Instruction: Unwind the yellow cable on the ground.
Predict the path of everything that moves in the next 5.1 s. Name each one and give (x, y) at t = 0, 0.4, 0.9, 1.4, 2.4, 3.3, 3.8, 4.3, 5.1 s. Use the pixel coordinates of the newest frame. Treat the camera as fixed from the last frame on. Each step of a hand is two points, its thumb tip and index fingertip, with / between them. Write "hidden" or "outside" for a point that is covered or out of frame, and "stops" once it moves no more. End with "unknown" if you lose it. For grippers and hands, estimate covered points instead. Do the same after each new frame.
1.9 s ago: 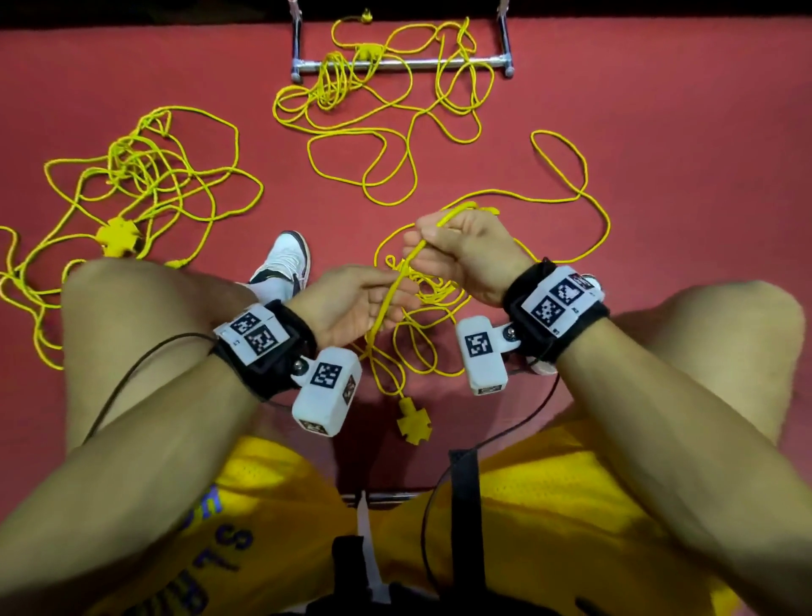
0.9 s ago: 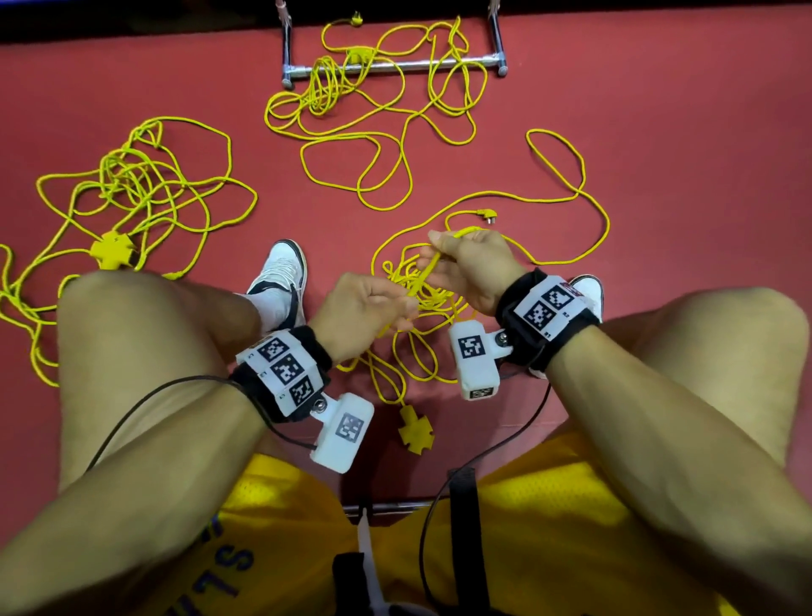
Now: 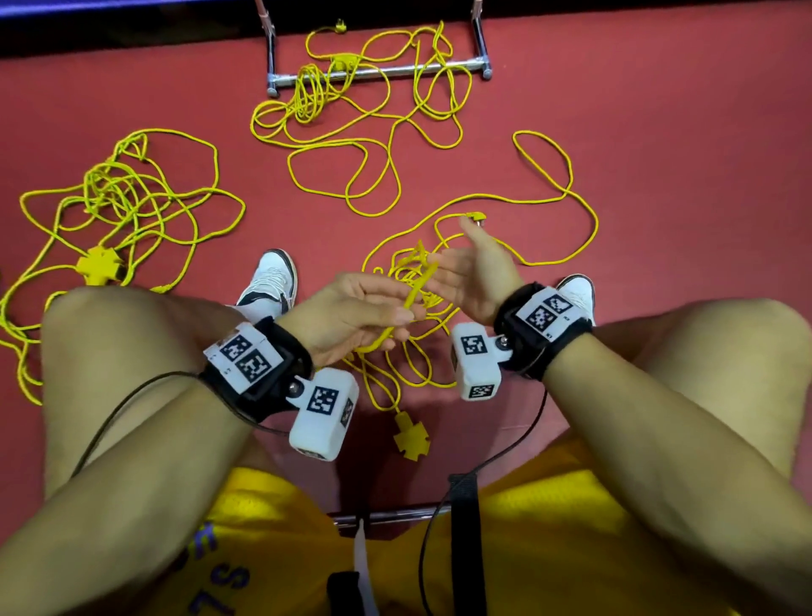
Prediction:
yellow extension cable: (412, 290) (419, 295) (402, 289) (419, 313) (411, 298) (396, 306) (422, 253) (388, 317) (434, 242)
left hand: (408, 316)/(415, 298) (377, 245)/(402, 273) (388, 260)/(403, 252) (368, 253)/(401, 297) (419, 300)/(438, 336) (404, 295)/(418, 273) (338, 225)/(375, 253) (405, 285)/(395, 298) (404, 285)/(423, 270)
right hand: (454, 224)/(440, 251) (403, 275)/(391, 248) (428, 264)/(421, 281) (392, 277)/(388, 262) (412, 264)/(412, 262) (414, 249)/(402, 273) (390, 314)/(375, 304) (392, 338)/(401, 342) (430, 274)/(427, 281)

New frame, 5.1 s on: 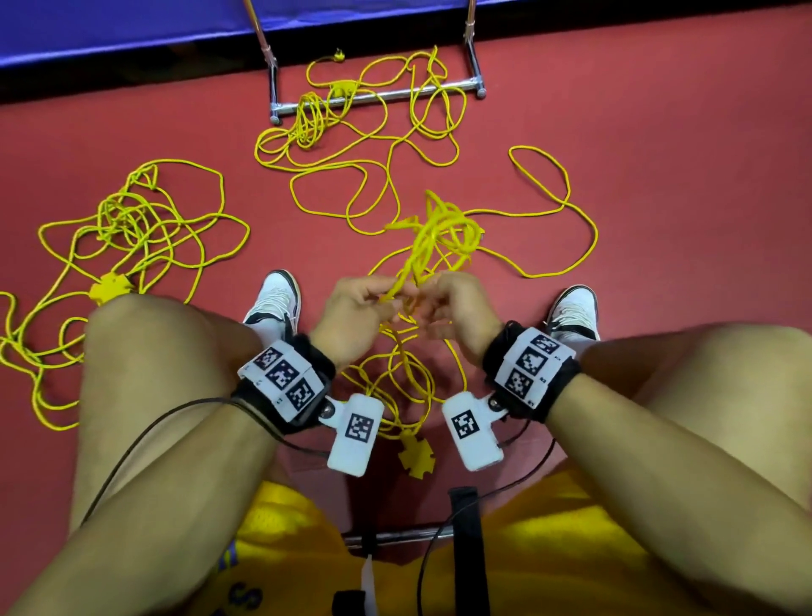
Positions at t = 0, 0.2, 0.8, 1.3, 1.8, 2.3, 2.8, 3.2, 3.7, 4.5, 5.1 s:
yellow extension cable: (425, 260) (417, 314) (403, 291) (392, 285) (393, 283) (392, 308) (402, 298) (398, 292) (400, 297) (393, 274) (408, 278)
left hand: (397, 303)/(415, 288) (415, 342)/(429, 341) (389, 267)/(394, 296) (309, 246)/(328, 263) (337, 248)/(352, 261) (392, 282)/(392, 269) (396, 292)/(394, 284) (329, 259)/(330, 267) (341, 278)/(347, 280) (374, 265)/(367, 256) (386, 257)/(373, 247)
right hand: (423, 292)/(419, 298) (412, 272)/(413, 300) (388, 309)/(420, 330) (428, 255)/(438, 292) (410, 295)/(424, 301) (397, 326)/(419, 339) (414, 306)/(411, 313) (427, 277)/(427, 292) (432, 256)/(441, 282) (406, 285)/(416, 301) (425, 291)/(451, 257)

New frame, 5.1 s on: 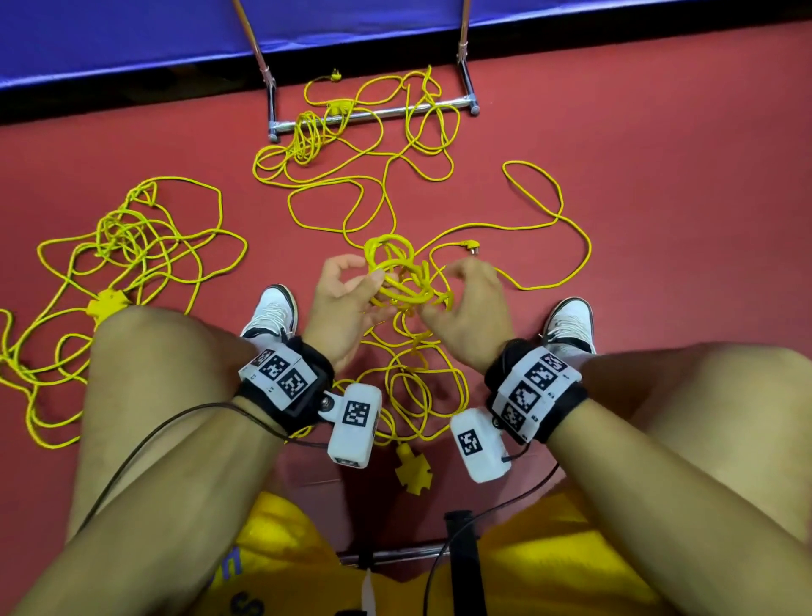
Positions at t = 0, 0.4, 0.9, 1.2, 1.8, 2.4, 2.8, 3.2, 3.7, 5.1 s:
yellow extension cable: (401, 295) (408, 300) (398, 322) (390, 327) (395, 305) (396, 312) (404, 309) (410, 327) (422, 325) (402, 345)
left hand: (379, 274)/(366, 265) (390, 280)/(385, 264) (386, 283)/(380, 287) (327, 272)/(339, 289) (372, 271)/(384, 275) (365, 296)/(385, 279) (384, 274)/(394, 260) (384, 288)/(396, 271) (410, 316)/(411, 327) (392, 288)/(390, 325)
right hand: (418, 307)/(443, 273) (432, 311)/(441, 294) (434, 298)/(440, 292) (409, 292)/(422, 312) (402, 315)/(395, 313) (383, 350)/(366, 330) (386, 354)/(391, 344) (424, 260)/(449, 249) (425, 254)/(459, 280) (407, 274)/(408, 289)

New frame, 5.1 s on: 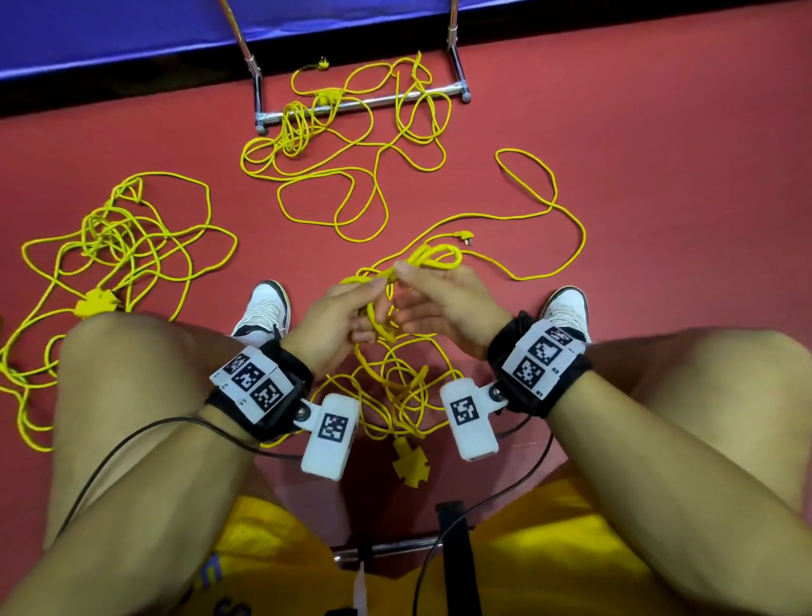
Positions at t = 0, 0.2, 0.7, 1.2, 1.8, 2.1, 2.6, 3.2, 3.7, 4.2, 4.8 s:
yellow extension cable: (393, 340) (395, 336) (395, 335) (397, 331) (405, 334) (399, 332) (400, 334) (401, 338) (413, 335) (417, 334) (392, 323)
left hand: (382, 283)/(380, 321) (388, 283)/(384, 320) (352, 257)/(348, 289) (354, 258)/(373, 290) (346, 267)/(372, 273) (356, 284)/(364, 274) (376, 277)/(397, 294) (346, 284)/(335, 277) (386, 373)/(395, 351) (402, 414)/(416, 400) (350, 262)/(368, 262)
right hand: (396, 268)/(398, 283) (398, 277)/(400, 284) (448, 247)/(448, 262) (445, 264)/(445, 263) (498, 229)/(494, 240) (421, 261)/(428, 280) (396, 282)/(395, 284) (415, 276)/(429, 283) (452, 245)/(463, 266) (478, 228)/(496, 198) (388, 380)/(377, 379)

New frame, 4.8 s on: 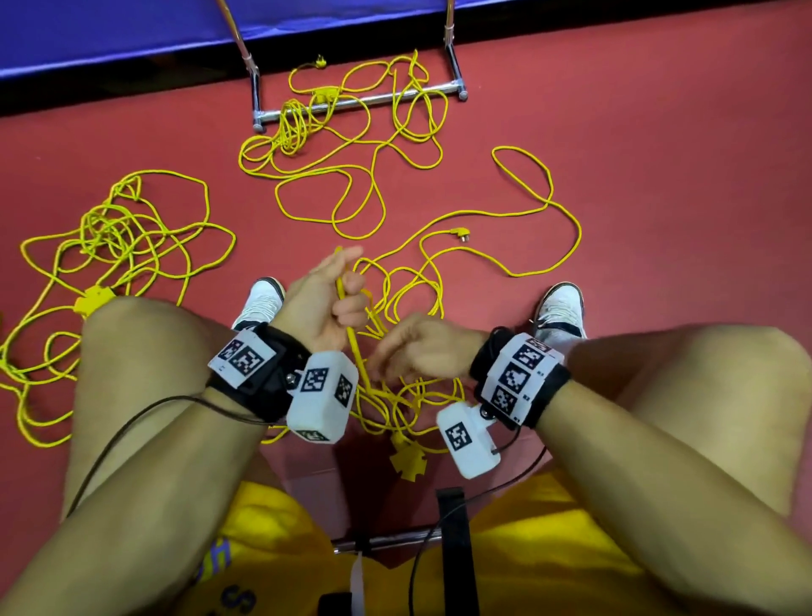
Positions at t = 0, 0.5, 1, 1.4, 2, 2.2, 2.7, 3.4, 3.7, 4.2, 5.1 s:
yellow extension cable: (387, 315) (411, 323) (413, 318) (375, 333) (390, 346) (392, 340) (389, 340) (391, 340) (390, 350) (420, 324) (403, 340)
left hand: (346, 255)/(364, 255) (418, 343)/(436, 341) (414, 315)/(416, 334) (356, 256)/(375, 266) (359, 264)/(346, 237) (351, 246)/(336, 232) (332, 231)/(328, 220) (331, 237)/(331, 226) (334, 234)/(333, 223) (423, 294)/(430, 308) (393, 284)/(416, 296)
right hand: (383, 371)/(373, 371) (405, 262)/(413, 258) (423, 265)/(412, 253) (388, 339)/(376, 334) (370, 322)/(392, 313) (382, 301)/(394, 305) (399, 283)/(390, 298) (387, 273)/(386, 304) (385, 276)/(391, 307) (425, 259)/(422, 264) (401, 293)/(391, 274)

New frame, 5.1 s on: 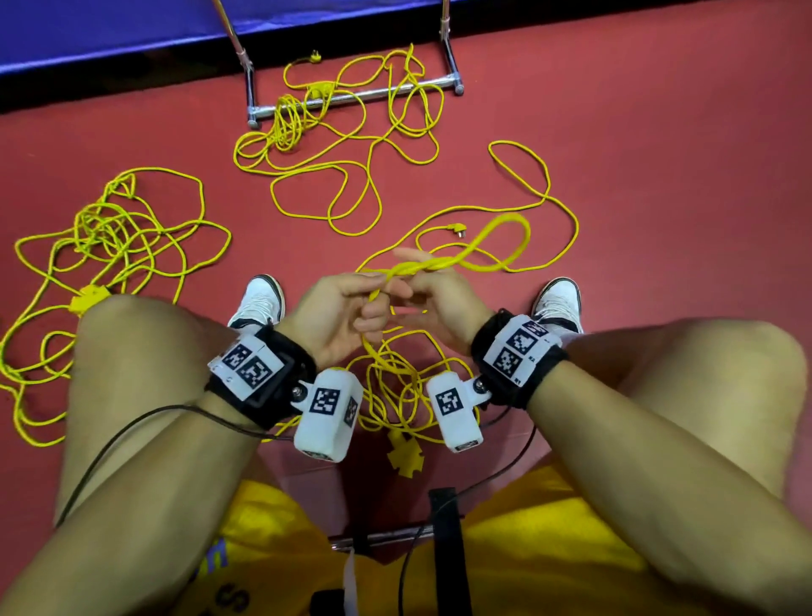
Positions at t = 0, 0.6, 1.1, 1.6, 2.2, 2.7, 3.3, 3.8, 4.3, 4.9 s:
yellow extension cable: (396, 337) (393, 330) (396, 321) (390, 325) (396, 325) (405, 317) (382, 358) (401, 338) (408, 338) (407, 333)
left hand: (385, 281)/(408, 292) (368, 266)/(379, 283) (349, 286)/(355, 279) (380, 282)/(389, 272) (340, 255)/(324, 239) (393, 353)/(389, 359) (355, 245)/(367, 251) (419, 324)/(414, 300) (354, 262)/(388, 261) (424, 316)/(442, 304)
right hand: (394, 290)/(384, 271) (392, 272)/(387, 295) (428, 240)/(428, 245) (411, 256)/(404, 259) (424, 274)/(424, 280) (470, 226)/(466, 196) (379, 353)/(387, 341) (421, 263)/(420, 275) (388, 323)/(364, 303) (436, 231)/(418, 257)

